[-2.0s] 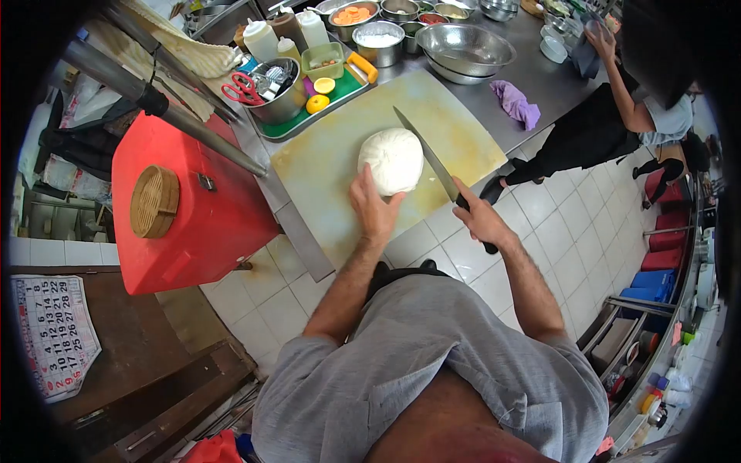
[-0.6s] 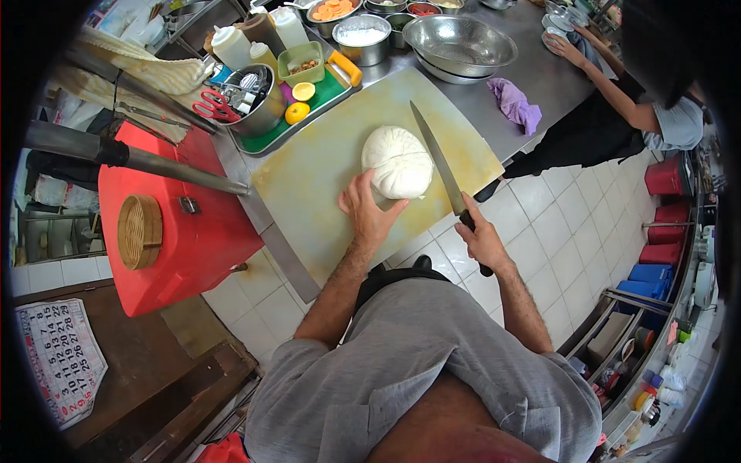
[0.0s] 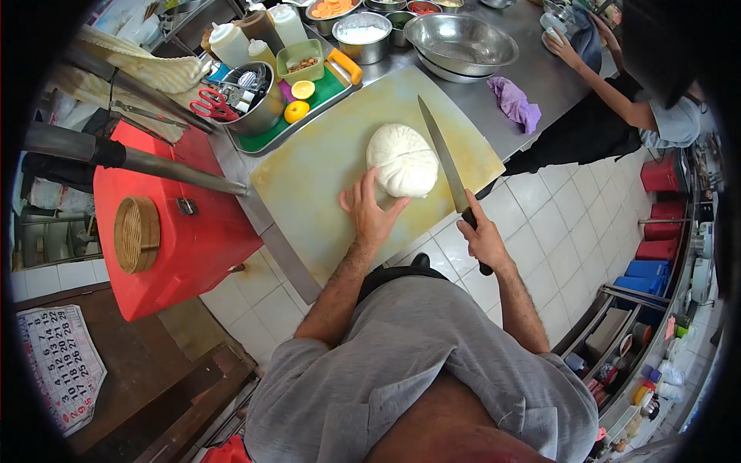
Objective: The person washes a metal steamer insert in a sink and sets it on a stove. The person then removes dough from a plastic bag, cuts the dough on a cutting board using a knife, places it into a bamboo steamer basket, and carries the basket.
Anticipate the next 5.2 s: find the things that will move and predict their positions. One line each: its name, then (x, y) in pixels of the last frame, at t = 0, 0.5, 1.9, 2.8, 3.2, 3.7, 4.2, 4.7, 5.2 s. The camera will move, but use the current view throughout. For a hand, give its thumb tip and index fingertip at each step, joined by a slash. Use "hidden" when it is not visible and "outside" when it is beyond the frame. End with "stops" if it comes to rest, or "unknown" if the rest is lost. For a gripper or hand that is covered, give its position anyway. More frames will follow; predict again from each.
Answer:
large white pleated dough bun: (402, 161) (400, 159) (370, 169) (369, 172) (368, 174) (368, 170) (376, 165) (385, 152) (388, 151)
long black-handled knife: (453, 183) (454, 190) (423, 193) (402, 194) (396, 193) (493, 244) (462, 201) (446, 157) (458, 178)
left hand: (407, 202)/(374, 168) (420, 188)/(371, 152) (371, 194)/(333, 151) unknown
right hand: (461, 225)/(468, 193) (464, 232)/(468, 197) (451, 256)/(454, 217) (440, 243)/(428, 208) (434, 231)/(420, 200) (527, 290)/(518, 252) (476, 240)/(478, 204) (467, 187)/(454, 152) (469, 217)/(474, 181)

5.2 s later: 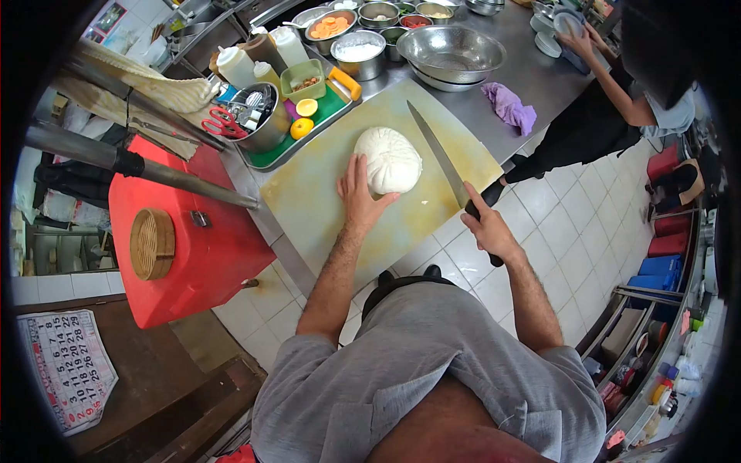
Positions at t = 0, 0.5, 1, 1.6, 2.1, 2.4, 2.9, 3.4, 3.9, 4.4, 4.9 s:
long black-handled knife: (454, 181) (426, 176) (427, 181) (417, 177) (406, 165) (402, 163) (407, 171) (405, 166) (404, 168) (405, 170) (408, 176)
left hand: (396, 196)/(363, 155) (385, 174)/(356, 144) (394, 166)/(380, 142) (391, 166)/(380, 143) (391, 165)/(379, 142) (390, 164)/(377, 141) (386, 86)/(379, 81) (397, 99)/(388, 90) (395, 101)/(386, 88) (392, 103)/(387, 90) (389, 103)/(384, 91)
right hand: (467, 217)/(469, 183) (457, 235)/(451, 197) (456, 242)/(451, 204) (446, 239)/(440, 200) (432, 218)/(425, 182) (425, 206)/(416, 172) (426, 209)/(420, 175) (427, 207)/(419, 176) stops

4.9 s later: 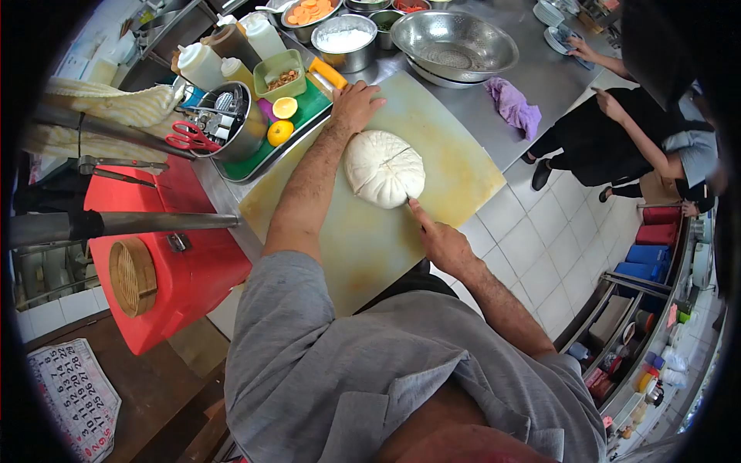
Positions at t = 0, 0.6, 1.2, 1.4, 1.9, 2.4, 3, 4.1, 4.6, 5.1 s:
large white pleated dough bun: (384, 169) (384, 169) (384, 169) (384, 169) (384, 169) (390, 171) (381, 169) (125, 256) stops
long black-handled knife: (408, 200) (410, 205) (416, 215) (424, 227) (476, 297) (446, 155) (423, 145) stops
left hand: (381, 103)/(376, 88) (419, 190)/(420, 172) (421, 196)/(422, 180) (421, 196)/(423, 180) (422, 197)/(423, 180) (392, 232)/(349, 172) (380, 228)/(334, 170) (129, 314)/(92, 296) (130, 313)/(97, 296) (126, 298)/(101, 293)
right hand: (426, 235)/(415, 200) (426, 233)/(415, 202) (435, 250)/(426, 220) (441, 263)/(434, 232) (496, 341)/(496, 313) (472, 196)/(460, 170) (413, 216)/(383, 154) (130, 286)/(99, 262) (126, 281)/(101, 266) (124, 293)/(109, 270)

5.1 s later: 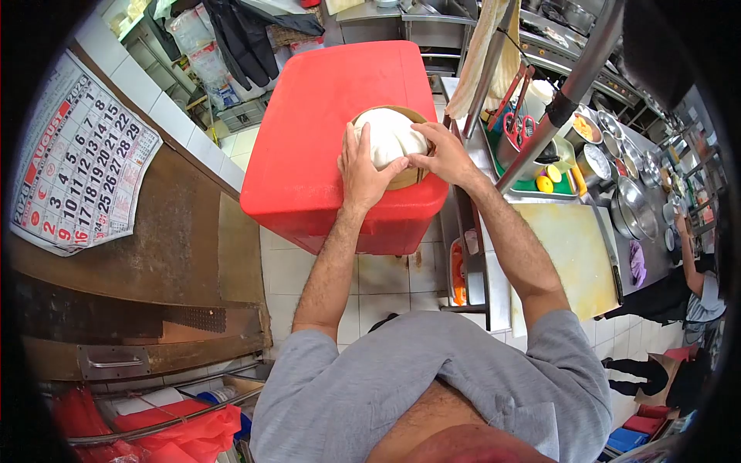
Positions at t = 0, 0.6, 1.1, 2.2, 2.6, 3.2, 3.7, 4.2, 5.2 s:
large white pleated dough bun: (389, 139) (389, 136) (387, 138) (392, 147) (379, 137) (381, 121) (364, 120) (346, 114) (358, 52)
round bamboo steamer basket: (391, 150) (391, 150) (391, 150) (392, 154) (363, 147) (355, 122) (337, 112) (328, 105) (353, 51)
left hand: (405, 163)/(364, 125) (372, 132)/(356, 111) (366, 114)/(367, 110) (227, 217)/(231, 202) (196, 275)/(197, 269) (212, 201)/(216, 197) (241, 165)/(244, 170) (272, 114)/(273, 117) (357, 60)/(361, 62)
right hand: (412, 157)/(415, 126) (413, 128)/(415, 113) (386, 111)/(380, 107) (432, 147)/(427, 142) (400, 149)/(406, 140) (386, 123)/(397, 115) (352, 125)/(358, 126) (315, 124)/(321, 127) (327, 53)/(328, 55)

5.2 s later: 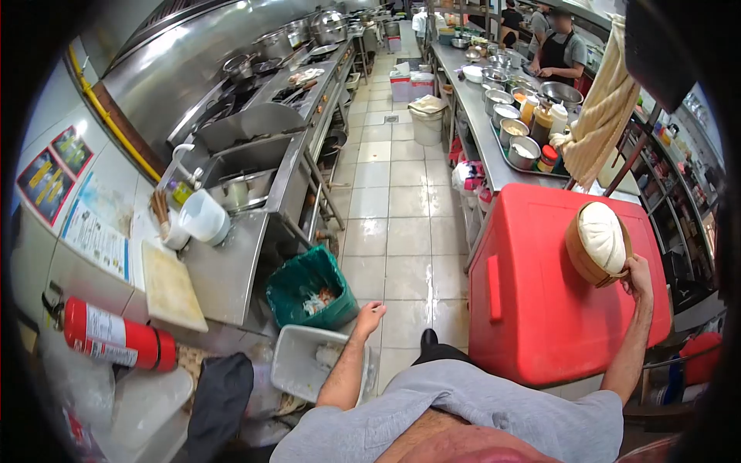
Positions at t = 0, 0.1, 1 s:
large white pleated dough bun: (602, 237) (588, 219) (407, 101)
round bamboo steamer basket: (597, 244) (584, 227) (406, 103)
left hand: (384, 307)/(378, 303) (391, 285)/(386, 282) (354, 182)/(353, 186)
right hand: (628, 262)/(623, 265) (618, 243)/(612, 243) (427, 97)/(426, 99)

